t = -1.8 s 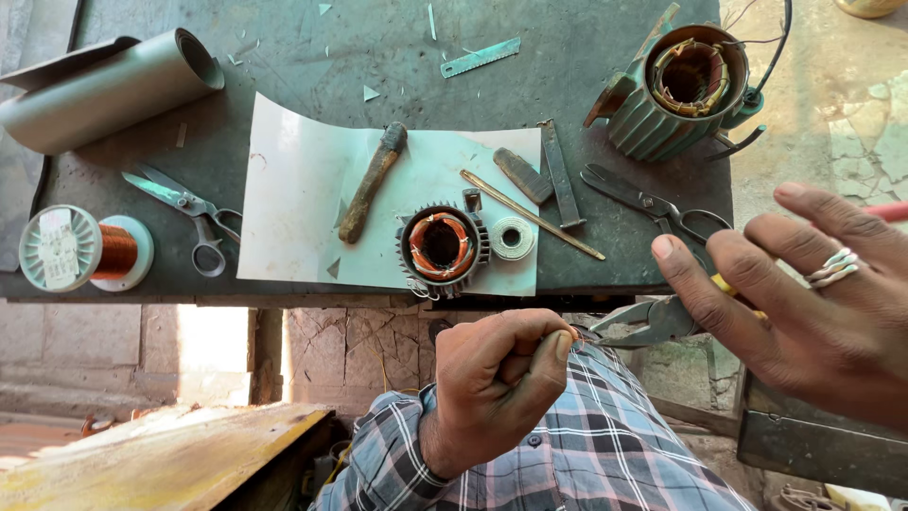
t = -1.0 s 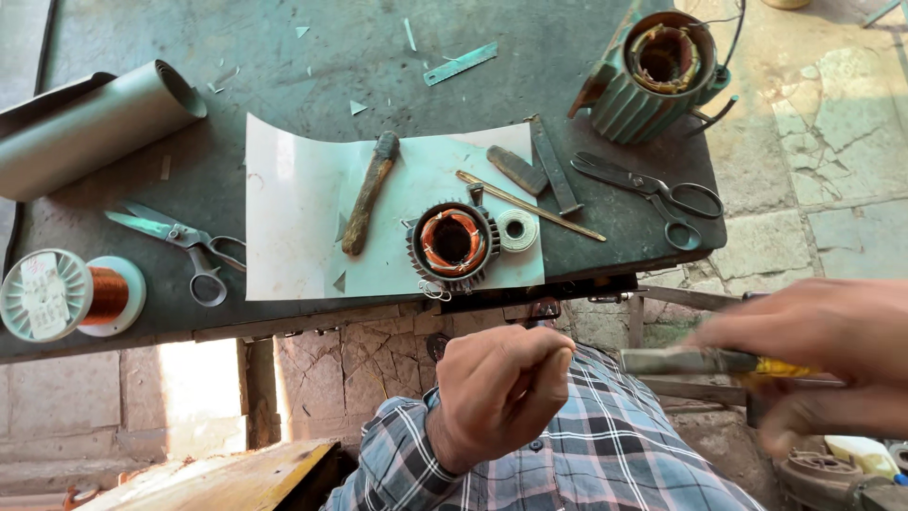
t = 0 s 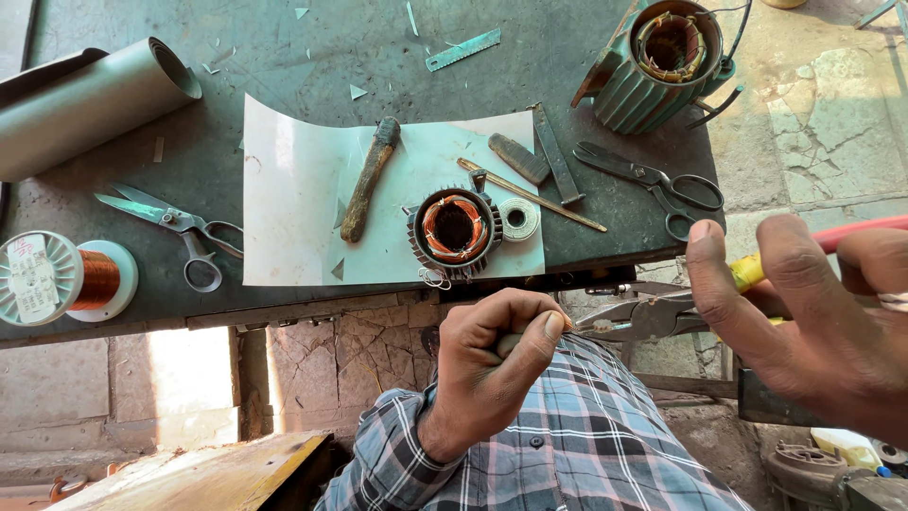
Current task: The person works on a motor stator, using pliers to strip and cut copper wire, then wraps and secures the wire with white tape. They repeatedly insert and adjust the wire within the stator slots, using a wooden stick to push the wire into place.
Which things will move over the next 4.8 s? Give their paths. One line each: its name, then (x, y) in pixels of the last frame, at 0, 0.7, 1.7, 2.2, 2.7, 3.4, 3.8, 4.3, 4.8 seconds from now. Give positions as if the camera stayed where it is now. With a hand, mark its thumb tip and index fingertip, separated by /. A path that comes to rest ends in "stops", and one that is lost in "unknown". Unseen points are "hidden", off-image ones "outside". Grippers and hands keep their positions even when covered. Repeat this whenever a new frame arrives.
pliers with red and yellow handles: (695, 307) (735, 312) (760, 349) (686, 314) (773, 316) (686, 324) (670, 325) (716, 341) (695, 297)
left hand: (553, 318)/(560, 322) (566, 321)/(562, 316) (569, 324)/(567, 320) (561, 319)/(561, 313) (559, 331)/(561, 325) (568, 322)/(564, 316) (567, 320)/(565, 315) (582, 336)/(581, 328) (558, 317)/(556, 313)
right hand: (748, 276)/(718, 235) (731, 335)/(678, 274) (744, 367)/(660, 297) (731, 314)/(662, 262) (722, 353)/(666, 296) (747, 307)/(701, 264) (727, 308)/(693, 259) (743, 372)/(714, 321) (752, 279)/(704, 226)

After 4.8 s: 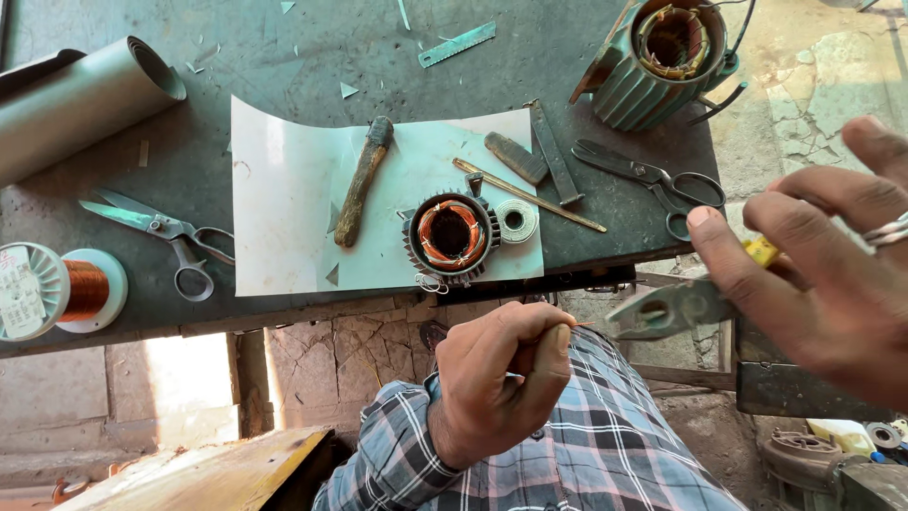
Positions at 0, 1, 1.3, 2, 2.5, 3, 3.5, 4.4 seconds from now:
pliers with red and yellow handles: (702, 298) (771, 351) (695, 298) (705, 347) (693, 290) (684, 306) (733, 354) (684, 318)
thin piece of copper wire: (579, 325) (582, 333) (576, 327) (592, 338) (574, 328) (576, 331) stops
left hand: (563, 323)/(562, 319) (562, 329)/(563, 319) (555, 321)/(557, 318) (573, 340)/(576, 330) (554, 326)/(557, 320) (552, 323)/(555, 318) (565, 337)/(567, 332) (561, 327)/(561, 324)
right hand: (761, 280)/(713, 226) (743, 373)/(665, 329) (755, 284)/(702, 225) (740, 362)/(679, 301) (745, 280)/(689, 225) (747, 274)/(699, 225) (743, 389)/(701, 357) (735, 324)/(658, 257)

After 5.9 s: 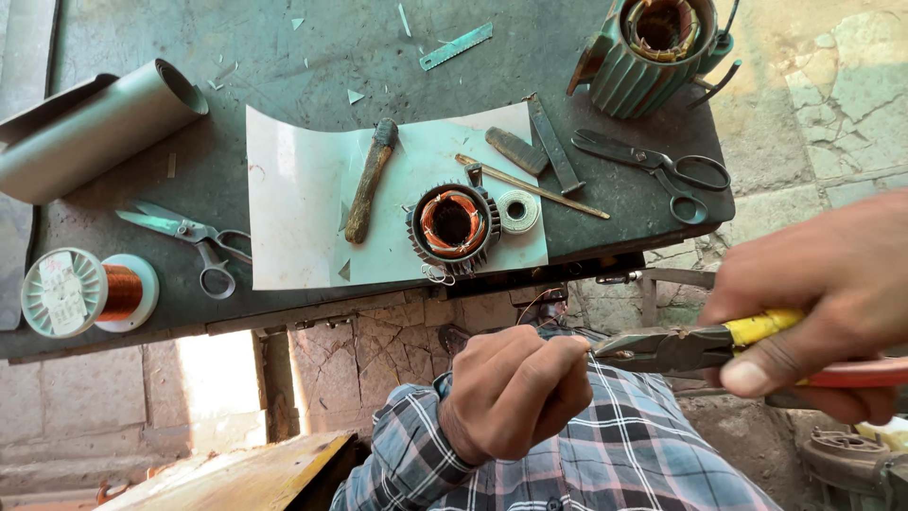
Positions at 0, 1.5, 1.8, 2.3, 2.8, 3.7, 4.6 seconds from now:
pliers with red and yellow handles: (724, 348) (583, 167) stops
thin piece of copper wire: (592, 352) (454, 327) (413, 356) hidden hidden hidden hidden
roll of white tape: (516, 212) (516, 212) (516, 212) (521, 217) (527, 223) (507, 263) hidden
strip of white tape: hidden hidden hidden hidden hidden (458, 290) outside
left hand: (575, 348)/(574, 338) (439, 320)/(454, 314) (412, 339)/(414, 328) (357, 194)/(353, 199) (502, 263)/(506, 236) (419, 306)/(434, 294) outside
right hand: (745, 371)/(730, 356) (635, 292)/(606, 291) (529, 246)/(513, 199) (523, 246)/(518, 194) (537, 273)/(557, 209) (528, 287)/(519, 235) (674, 235)/(655, 195)

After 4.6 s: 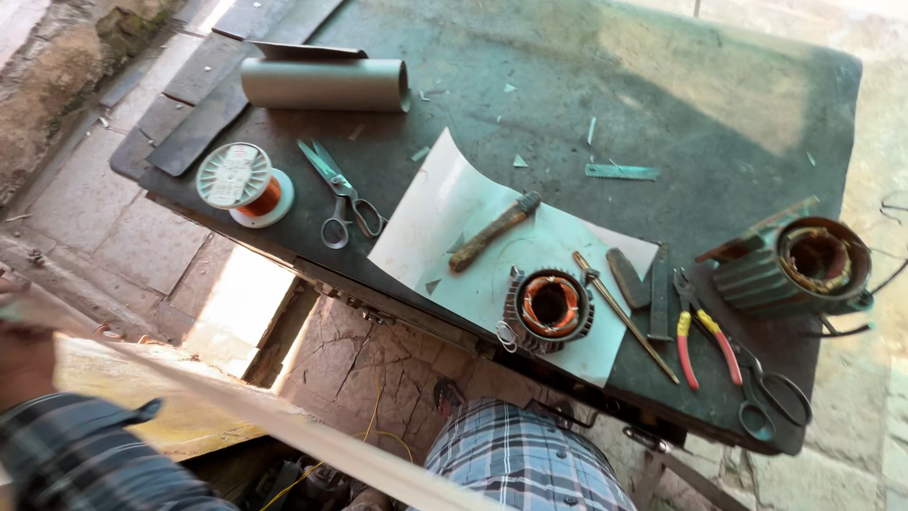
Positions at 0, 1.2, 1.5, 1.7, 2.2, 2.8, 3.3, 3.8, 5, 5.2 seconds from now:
roll of white tape: hidden (824, 452) (619, 432) (620, 437) (661, 424) (448, 308) (434, 269) hidden (458, 273) (458, 273)
strip of white tape: (270, 419) (574, 393) (575, 387) (514, 358) (548, 394) (346, 347) (339, 288) (326, 299) (388, 306) (411, 319)
large scissors with grey handles: (342, 189) (342, 189) (342, 189) (342, 189) (342, 189) (342, 189) (342, 189) (343, 172) (467, 401) (471, 364)
left hand: (20, 304)/(34, 287) (269, 353)/(265, 312) (567, 400)/(588, 352) (572, 412)/(585, 406) (482, 385)/(477, 394) (278, 369)/(283, 374) (308, 305)/(318, 308) (303, 312)/(314, 316) (355, 323)/(363, 327) (356, 335)/(360, 343)
right hand: (768, 438)/(769, 391) (813, 489)/(801, 444) (601, 454)/(585, 412) (578, 445)/(565, 407) (633, 435)/(632, 378) (431, 319)/(416, 290) (381, 248)/(373, 227) (336, 213)/(359, 201) (486, 444)/(465, 453) (493, 411)/(466, 408)

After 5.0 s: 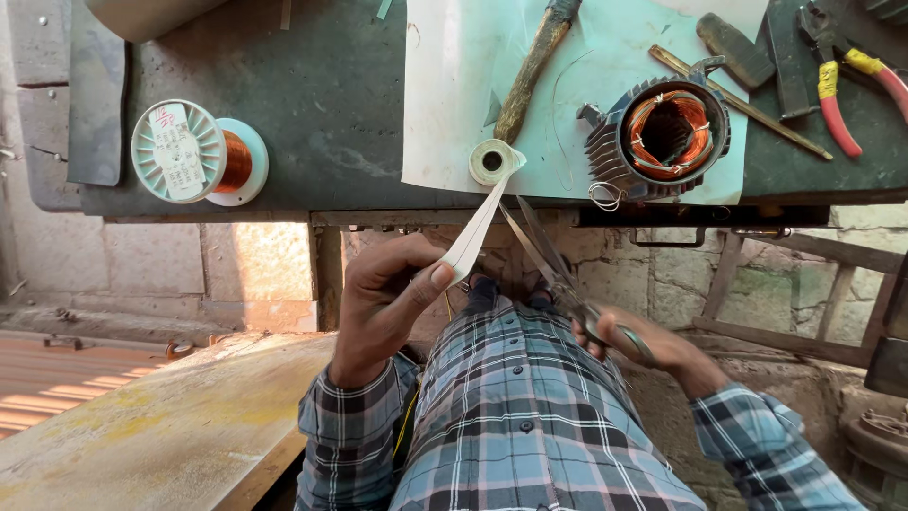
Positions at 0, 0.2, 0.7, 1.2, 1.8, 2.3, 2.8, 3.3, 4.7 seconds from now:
roll of white tape: (492, 162) (492, 162) (492, 162) (492, 162) (492, 162) (492, 162) (502, 158) (457, 182) (432, 134)
strip of white tape: (472, 234) (491, 236) (500, 204) (511, 163) (519, 166) (517, 163) (521, 158) (391, 165) (257, 242)
large scissors with grey handles: (565, 288) (563, 251) (546, 248) (546, 221) (542, 214) (542, 212) (659, 199) (663, 219) (318, 104)
left hand: (446, 272)/(455, 272) (441, 282)/(447, 287) (486, 182)/(485, 142) (504, 162)/(515, 171) (516, 164)/(514, 165) (516, 165)/(516, 163) (509, 158)/(504, 148) (471, 199)/(433, 150) (257, 230)/(254, 210)
right hand: (612, 321)/(579, 335) (621, 289)/(570, 295) (596, 288)/(561, 291) (604, 278)/(552, 280) (592, 262)/(551, 274) (590, 262)/(550, 273) (701, 297)/(626, 245) (713, 310)/(631, 277) (405, 175)/(379, 127)

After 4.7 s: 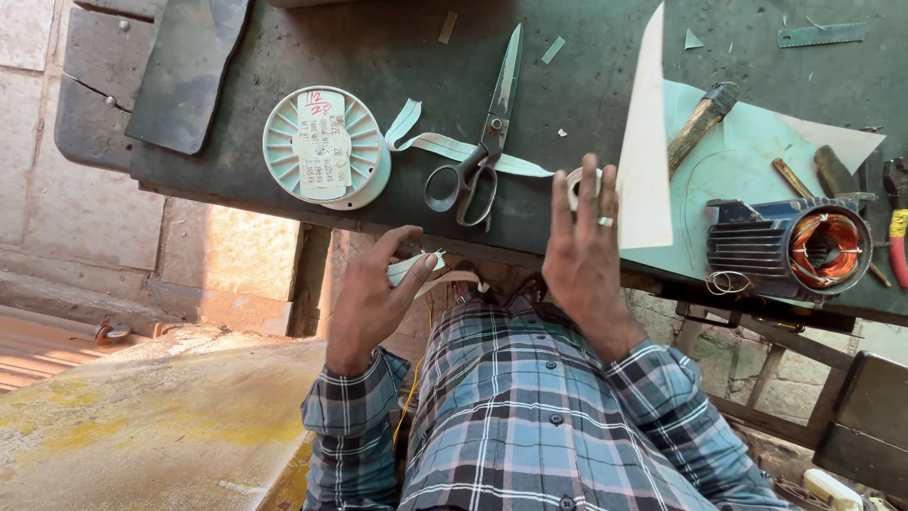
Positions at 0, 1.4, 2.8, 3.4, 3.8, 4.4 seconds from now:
strip of white tape: (423, 268) (561, 343) outside outside outside outside
left hand: (435, 258)/(418, 231) (437, 280)/(419, 267) (805, 425)/(784, 386) outside outside outside
right hand: (571, 227)/(564, 175) (712, 432)/(710, 414) unknown

